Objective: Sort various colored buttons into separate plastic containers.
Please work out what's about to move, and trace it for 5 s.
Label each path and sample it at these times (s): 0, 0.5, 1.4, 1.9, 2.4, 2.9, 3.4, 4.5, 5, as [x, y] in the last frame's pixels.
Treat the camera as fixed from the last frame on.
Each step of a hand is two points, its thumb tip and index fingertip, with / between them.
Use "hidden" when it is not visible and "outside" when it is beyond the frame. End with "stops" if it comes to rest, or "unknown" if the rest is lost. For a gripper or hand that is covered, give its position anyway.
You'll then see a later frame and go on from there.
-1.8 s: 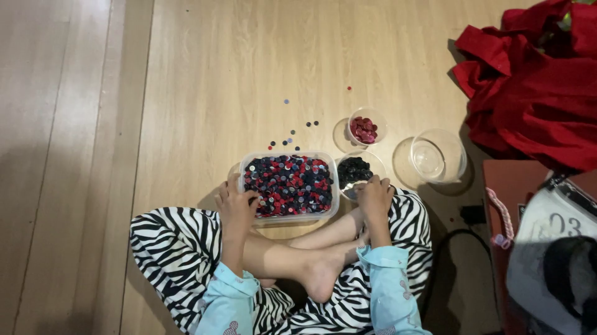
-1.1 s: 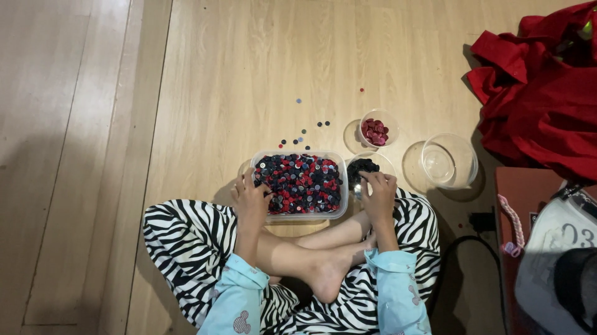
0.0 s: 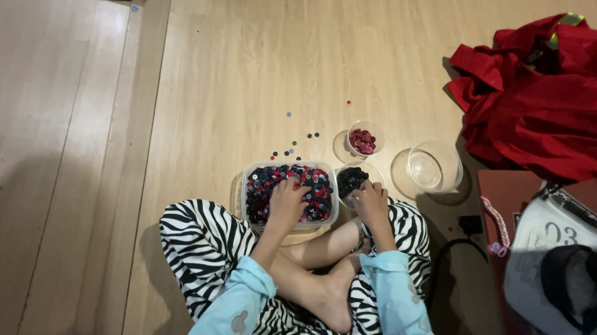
left hand: [306, 206]/[308, 190] [312, 207]/[317, 193] [308, 196]/[306, 188] [314, 191]/[308, 193] [319, 193]/[322, 192] [301, 192]/[308, 175] [327, 194]/[325, 193] [310, 192]/[305, 189] [308, 187]/[302, 189]
right hand: [350, 199]/[354, 199] [337, 186]/[337, 182] [329, 194]/[332, 191] [358, 200]/[362, 202] [335, 194]/[335, 191] [350, 194]/[355, 192] [328, 196]/[329, 184] [347, 187]/[349, 186] [320, 189]/[322, 184]

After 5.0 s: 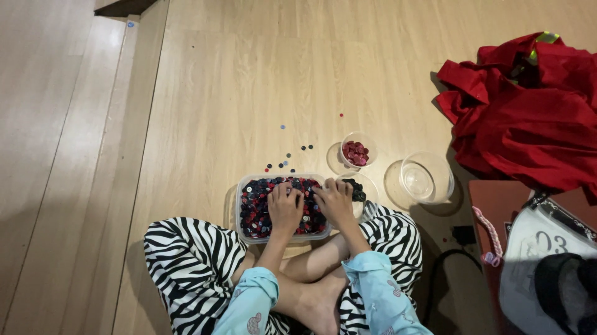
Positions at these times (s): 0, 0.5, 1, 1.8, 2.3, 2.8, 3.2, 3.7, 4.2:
left hand: [303, 195]/[297, 197] [299, 194]/[295, 196] [304, 194]/[302, 194] [289, 195]/[295, 186] [287, 196]/[294, 190] [285, 197]/[291, 186] [288, 188]/[283, 179] [288, 194]/[286, 194] [289, 190]/[289, 190]
right hand: [315, 196]/[317, 192] [309, 190]/[314, 188] [309, 196]/[312, 193] [350, 207]/[349, 206] [353, 211]/[346, 206] [358, 212]/[346, 213] [360, 206]/[349, 208] [319, 195]/[313, 189] [306, 198]/[299, 190]

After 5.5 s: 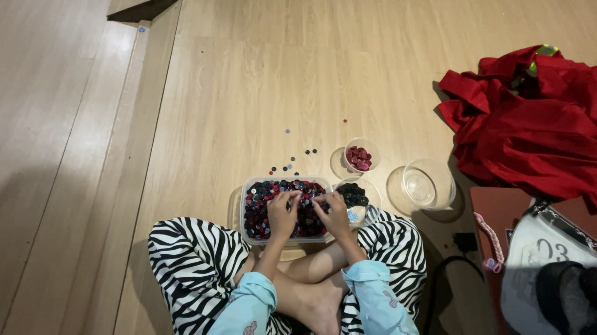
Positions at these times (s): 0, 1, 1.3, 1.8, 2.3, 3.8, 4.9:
left hand: [300, 197]/[301, 194] [304, 209]/[301, 208] [298, 207]/[294, 209] [297, 200]/[294, 204] [294, 198]/[292, 197] [307, 212]/[308, 207] [286, 198]/[285, 195]
right hand: [313, 203]/[314, 200] [351, 218]/[347, 218] [350, 217]/[346, 216] [312, 205]/[315, 200] [308, 204]/[312, 201] [339, 194]/[344, 199] [297, 198]/[300, 195]

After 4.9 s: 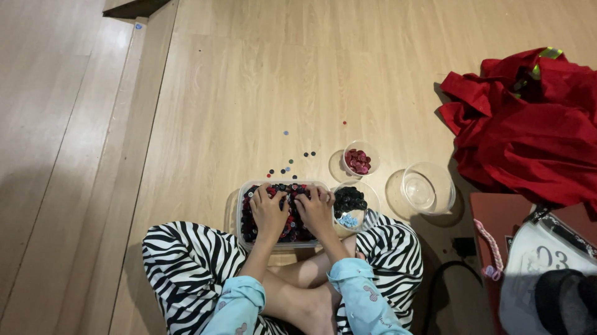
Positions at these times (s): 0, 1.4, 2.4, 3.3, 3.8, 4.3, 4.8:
left hand: [284, 201]/[283, 198] [294, 204]/[294, 196] [293, 203]/[291, 203] [300, 213]/[297, 209] [297, 211]/[296, 208] [296, 210]/[291, 208] [288, 202]/[284, 203]
right hand: [296, 202]/[299, 199] [315, 205]/[319, 203] [353, 208]/[355, 208] [343, 211]/[346, 211] [319, 207]/[317, 203] [306, 219]/[313, 215] [302, 217]/[304, 210]

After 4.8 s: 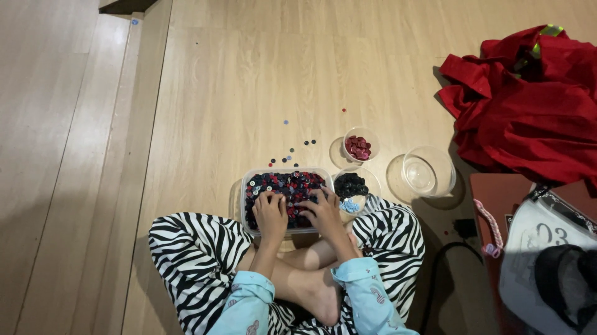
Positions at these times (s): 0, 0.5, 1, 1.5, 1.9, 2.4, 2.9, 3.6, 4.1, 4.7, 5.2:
light blue button: hidden [294, 204] [352, 200] hidden hidden hidden hidden hidden hidden hidden hidden
light blue button: hidden hidden hidden hidden [311, 211] [351, 207] hidden hidden hidden hidden hidden
left hand: [284, 198]/[281, 199] [293, 213]/[293, 205] [311, 228]/[304, 219] [308, 214]/[303, 214] [311, 211]/[304, 213] [296, 216]/[291, 211] [311, 215]/[311, 209] [292, 201]/[293, 194] [299, 212]/[299, 210] [308, 230]/[306, 226] [309, 207]/[301, 210]
right hand: [300, 213]/[302, 206] [301, 208]/[303, 205] [354, 197]/[356, 198] [319, 208]/[317, 202] [314, 213]/[314, 209] [354, 210]/[355, 209] [346, 200]/[343, 195] [317, 252]/[323, 229] [314, 242]/[317, 231] [312, 243]/[317, 230] [325, 212]/[324, 210]

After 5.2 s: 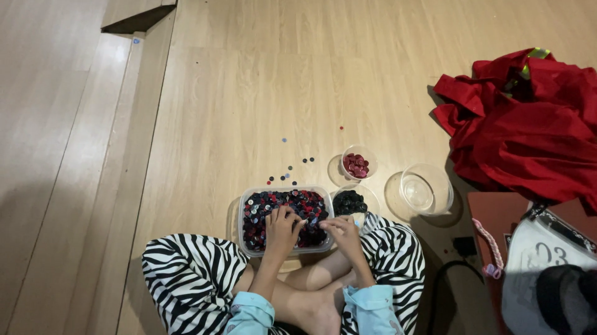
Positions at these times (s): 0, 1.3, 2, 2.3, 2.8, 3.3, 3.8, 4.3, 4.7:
light blue button: hidden hidden hidden hidden hidden hidden [313, 217] [346, 218] hidden
left hand: [305, 221]/[298, 224] [282, 223]/[282, 215] [292, 221]/[291, 213] [288, 219]/[285, 207] [299, 217]/[302, 212] [303, 212]/[300, 214] [310, 216]/[310, 220] [278, 213]/[262, 197] [286, 216]/[281, 207]
right hand: [322, 226]/[321, 224] [343, 214]/[340, 209] [313, 218]/[317, 216] [314, 214]/[316, 214] [341, 220]/[346, 221] [325, 212]/[326, 208] [317, 222]/[317, 217] [351, 222]/[349, 220] [353, 224]/[344, 223]

